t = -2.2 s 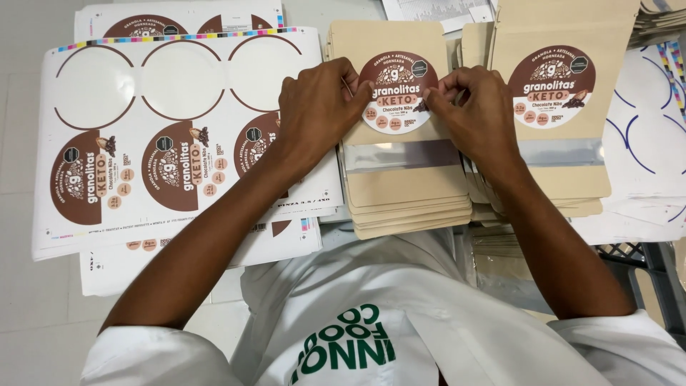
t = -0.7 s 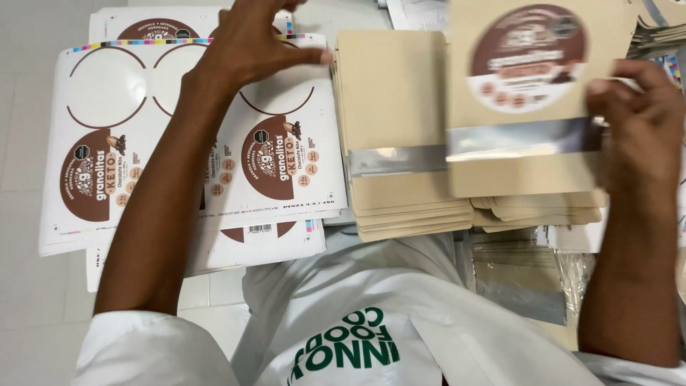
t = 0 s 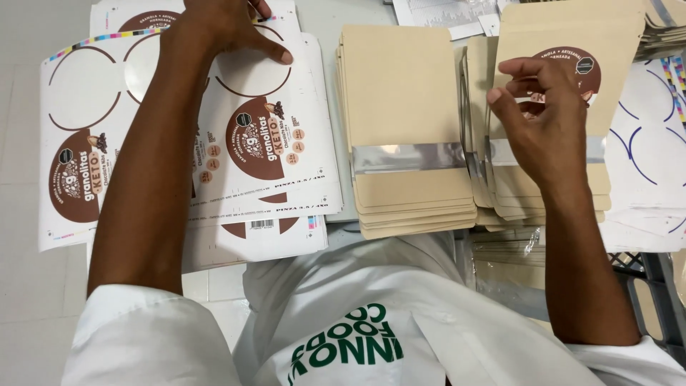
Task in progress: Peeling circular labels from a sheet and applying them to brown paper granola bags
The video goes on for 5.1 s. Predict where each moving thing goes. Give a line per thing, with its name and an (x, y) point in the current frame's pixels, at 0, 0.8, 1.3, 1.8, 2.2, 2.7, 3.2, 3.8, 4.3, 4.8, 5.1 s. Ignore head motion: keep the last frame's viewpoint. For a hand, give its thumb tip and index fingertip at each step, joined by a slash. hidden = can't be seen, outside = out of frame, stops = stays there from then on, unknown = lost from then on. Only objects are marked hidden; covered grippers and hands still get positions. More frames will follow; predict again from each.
white label sheet: (209, 123) (249, 106) (274, 130) (291, 87) (339, 103) (350, 89) (340, 95) (328, 92) (328, 22) hidden hidden
round granolitas label: (266, 137) (294, 116) (361, 119) (361, 59) (507, 351) stops
round granolitas label: (206, 155) (193, 150) (281, 160) (302, 130) (341, 124) (341, 115) (365, 276) (362, 352) stops
round granolitas label: (86, 176) (144, 178) (196, 180) (205, 150) (258, 154) (267, 150) (282, 156) (288, 159) (241, 64) (266, 54) (376, 106)
right hand: (497, 91)/(504, 71) (361, 159)/(351, 134) (403, 135)/(385, 131) (459, 129)/(440, 131) (468, 109)/(440, 104) (388, 151)/(382, 141) (417, 129)/(418, 151) (342, 163)/(341, 155) (394, 64)/(397, 87) unknown

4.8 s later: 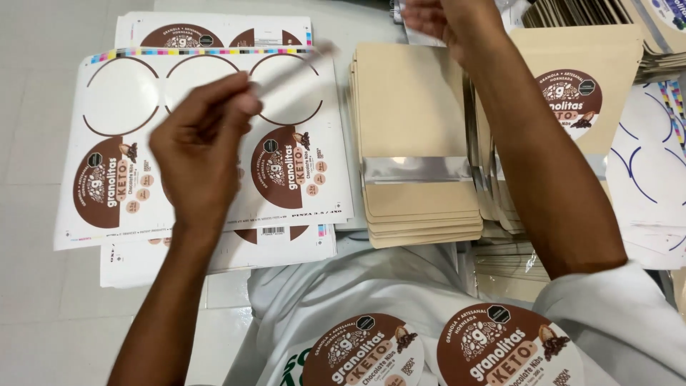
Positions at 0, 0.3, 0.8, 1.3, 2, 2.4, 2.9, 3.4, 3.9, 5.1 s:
brown paper granola bag: (414, 129) (414, 129) (414, 129) (414, 129) (391, 112) (250, 129) (250, 129) (250, 129) (250, 129) hidden
round granolitas label: (506, 353) (506, 353) (506, 353) (506, 353) (506, 353) (506, 353) (506, 353) (506, 353) (506, 353) (458, 151)
round granolitas label: (363, 358) (363, 358) (363, 358) (363, 358) (373, 360) (413, 290) (413, 116) (245, 118) stops
round granolitas label: (289, 73) (389, 122) (417, 110) (408, 113) (385, 91) (239, 113) (239, 113) (239, 113) (239, 113) hidden
left hand: (251, 101)/(246, 78) (362, 170)/(348, 97) (386, 97)/(371, 114) (383, 91)/(355, 73) (312, 19)/(308, 29) (205, 20)/(173, 10) (376, 95)/(361, 113) (364, 91)/(340, 56) (365, 85)/(356, 56) (413, 136)/(417, 159)

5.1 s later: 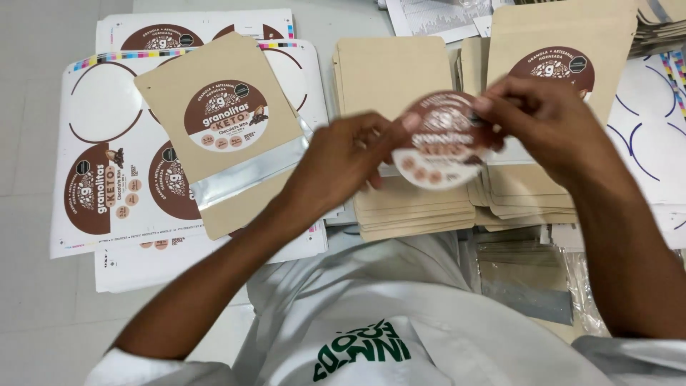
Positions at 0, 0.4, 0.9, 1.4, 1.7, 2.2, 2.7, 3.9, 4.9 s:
brown paper granola bag: (401, 121) (401, 121) (401, 121) (334, 121) (238, 142) (229, 137) (576, 100) (563, 103) (563, 103)
white label sheet: (197, 144) (197, 144) (197, 144) (197, 144) (197, 144) (197, 144) (197, 144) (249, 125) (312, 111)
round granolitas label: (442, 140) (403, 104) (398, 106) (330, 100) (231, 126) (221, 123) (574, 97) (561, 96) (561, 96)
round granolitas label: (275, 163) (275, 163) (275, 163) (275, 163) (275, 163) (275, 163) (275, 163) (317, 132) (496, 347)
round granolitas label: (182, 178) (182, 178) (182, 178) (182, 178) (182, 178) (182, 178) (182, 178) (243, 160) (312, 132)
round granolitas label: (103, 188) (103, 188) (103, 188) (103, 188) (103, 188) (103, 188) (103, 188) (168, 161) (239, 168)
left hand: (395, 127)/(403, 150) (368, 86)/(356, 98) (362, 73)/(343, 45) (251, 16)/(239, 21) (140, 87)/(116, 71) (132, 80)/(112, 74) (333, 217)/(318, 149) (306, 153)/(308, 139) (344, 159)/(331, 138)
right hand: (479, 104)/(478, 122) (421, 71)/(429, 84) (374, 138)/(365, 95) (397, 74)/(404, 59) (281, 103)/(297, 90) (274, 115)/(283, 80) (644, 90)/(637, 109) (355, 164)/(338, 153) (354, 150)/(360, 142)

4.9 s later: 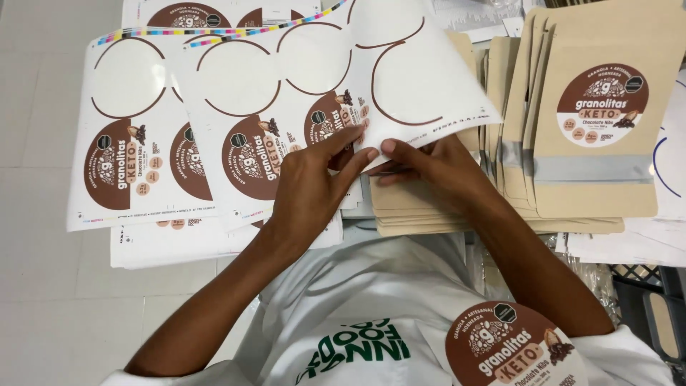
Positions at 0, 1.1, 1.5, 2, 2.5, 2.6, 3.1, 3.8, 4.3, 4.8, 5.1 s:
brown paper granola bag: (431, 177) (431, 177) (431, 177) (431, 177) (431, 177) (431, 177) (431, 177) (431, 177) (376, 86) (258, 102) (258, 102)
white label sheet: (332, 102) (351, 97) (345, 81) (362, 11) hidden hidden hidden hidden hidden hidden hidden
round granolitas label: (337, 123) (366, 346) (366, 346) (366, 346) (366, 346) (366, 346) (366, 346) (366, 346) (366, 346) (373, 339) (415, 280)
round granolitas label: (260, 155) (295, 152) (303, 120) (208, 52) (339, 95) (366, 108) (423, 104) (416, 104) (370, 54) (247, 85) (247, 85)
left hand: (370, 153)/(357, 130) (328, 172)/(315, 142) (312, 145)/(317, 137) (165, 70)/(187, 84) (298, 121)/(300, 103) (336, 151)/(336, 111) (393, 78)/(374, 100) (381, 70)/(364, 40) outside/(277, 9) (326, 293)/(347, 309) (337, 160)/(372, 188)
right hand: (381, 145)/(385, 137) (396, 139)/(387, 140) (338, 149)/(329, 136) (419, 17)/(419, 27) (405, 24)/(381, 77) (398, 79)/(385, 108) (442, 91)/(443, 111) (392, 131)/(392, 83) (380, 292)/(394, 310) (381, 283)/(394, 289) (430, 209)/(433, 220)

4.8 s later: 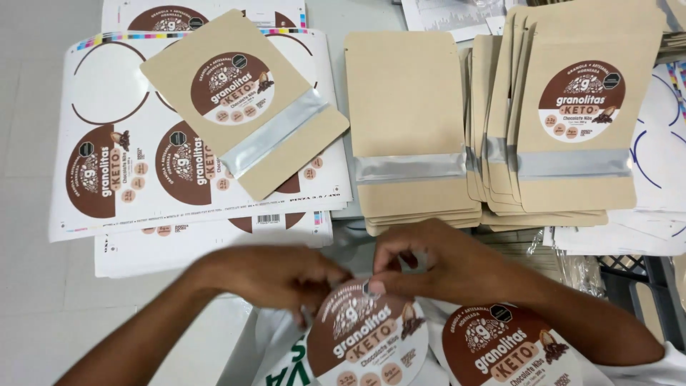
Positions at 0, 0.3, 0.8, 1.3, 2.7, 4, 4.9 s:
brown paper granola bag: hidden hidden hidden hidden (413, 113) (413, 113) (264, 117)
round granolitas label: (509, 352) (509, 352) (509, 352) (509, 352) (575, 189) (409, 99) (259, 98)
round granolitas label: (368, 338) (406, 279) (419, 105) (250, 104) (250, 104) (250, 104) hidden
left hand: (319, 293)/(340, 309) (326, 161)/(363, 188) (379, 80)/(363, 101) (371, 73)/(353, 43) (414, 266)/(409, 279) (369, 65)/(358, 27) (195, 63)/(143, 46)
right hand: (373, 282)/(386, 288) (419, 208)/(422, 218) (447, 79)/(449, 92) (422, 79)/(445, 72) (589, 141)/(587, 159) (395, 172)/(387, 121) (310, 111)/(321, 79)

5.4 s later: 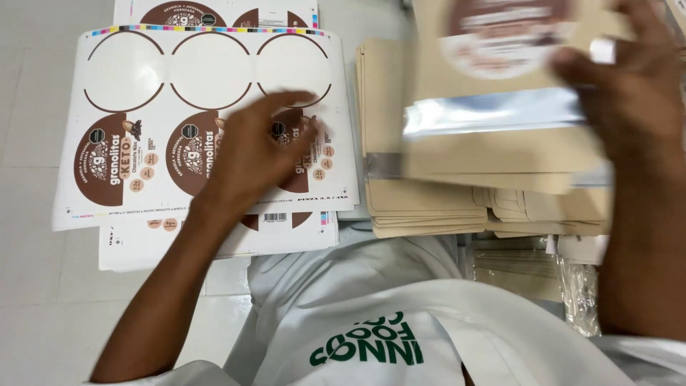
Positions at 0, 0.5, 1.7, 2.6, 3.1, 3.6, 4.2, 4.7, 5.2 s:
brown paper granola bag: (504, 64) hidden (603, 107) stops
white label sheet: (207, 124) (207, 124) (211, 120) (269, 93) (304, 109) (319, 99) (351, 94) (335, 105) (336, 97)
round granolitas label: (509, 21) hidden (610, 96) stops
round granolitas label: (296, 150) (296, 150) (290, 135) (283, 92) (500, 346) stops
round granolitas label: (204, 154) (204, 154) (207, 149) (267, 136) (309, 131) (315, 128) (336, 117) (372, 344) (353, 351)
left hand: (315, 129)/(312, 94) (362, 200)/(342, 186) (309, 146)/(310, 137) (257, 126)/(267, 122) (344, 145)/(331, 118) (325, 139)/(330, 137) (331, 139)/(337, 134) (320, 317)/(348, 295) (326, 170)/(308, 141)

